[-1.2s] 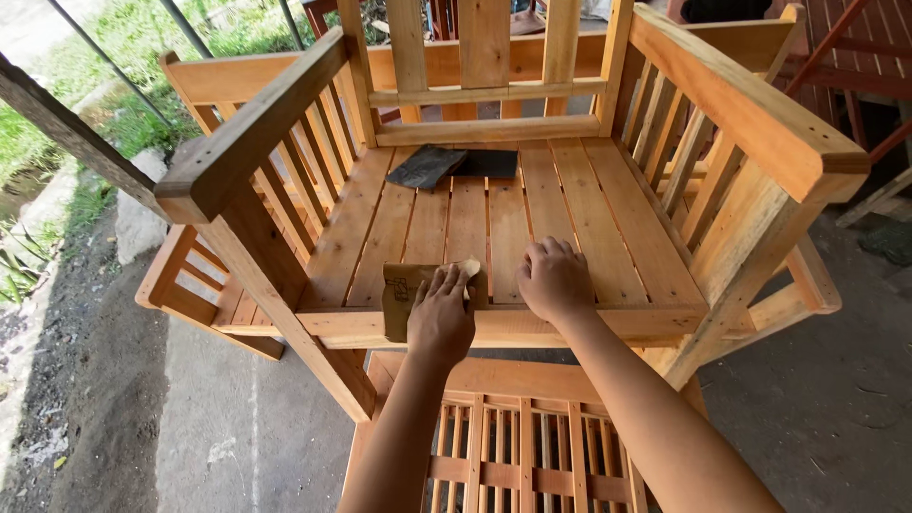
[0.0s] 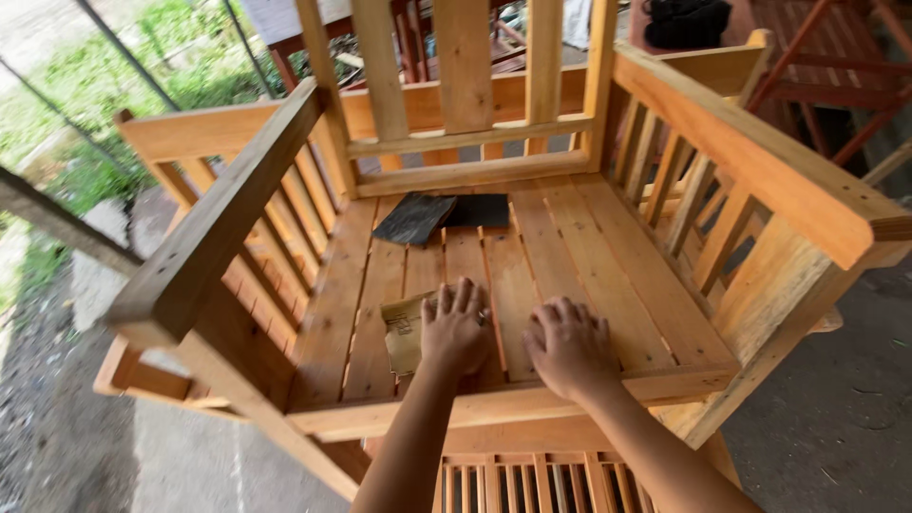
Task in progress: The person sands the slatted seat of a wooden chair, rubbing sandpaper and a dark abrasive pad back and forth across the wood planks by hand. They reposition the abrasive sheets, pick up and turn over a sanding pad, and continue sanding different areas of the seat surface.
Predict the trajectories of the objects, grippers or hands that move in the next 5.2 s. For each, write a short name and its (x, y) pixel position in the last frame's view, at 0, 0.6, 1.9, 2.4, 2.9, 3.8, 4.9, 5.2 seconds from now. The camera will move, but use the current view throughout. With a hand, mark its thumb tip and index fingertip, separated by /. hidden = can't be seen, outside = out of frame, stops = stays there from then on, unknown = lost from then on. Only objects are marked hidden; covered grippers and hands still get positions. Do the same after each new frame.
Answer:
tan sandpaper sheet: (422, 331) (429, 327) (428, 321) (426, 355) (429, 358) (428, 321) (424, 363) (425, 318)
left hand: (485, 307)/(472, 281) (494, 308)/(485, 280) (492, 300)/(481, 274) (495, 342)/(486, 310) (497, 352)/(486, 318) (492, 303)/(478, 277) (498, 354)/(485, 319) (489, 291)/(475, 267)
right hand: (525, 332)/(538, 311) (523, 345)/(535, 325) (508, 322)/(519, 286) (508, 305)/(524, 273) stops

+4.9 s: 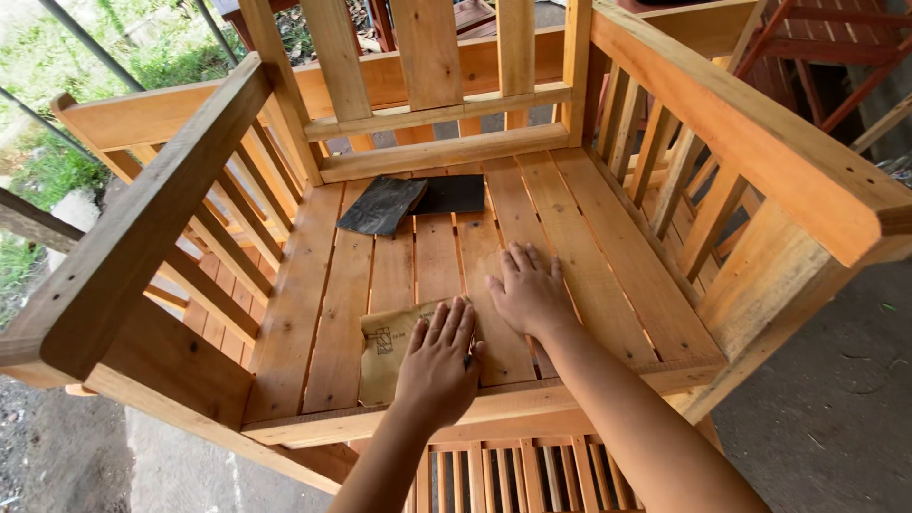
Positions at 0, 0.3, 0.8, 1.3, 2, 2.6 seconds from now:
tan sandpaper sheet: (403, 352) (404, 303) (402, 341) (403, 324) (428, 341) (425, 314)
left hand: (480, 340)/(466, 303) (470, 273)/(456, 248) (473, 324)/(463, 288) (472, 312)/(458, 279) (504, 327)/(489, 291) (496, 304)/(486, 272)
right hand: (491, 280)/(507, 249) (495, 283)/(509, 251) (494, 280)/(509, 250) (495, 281)/(508, 252) (501, 273)/(508, 257) (506, 268)/(512, 259)

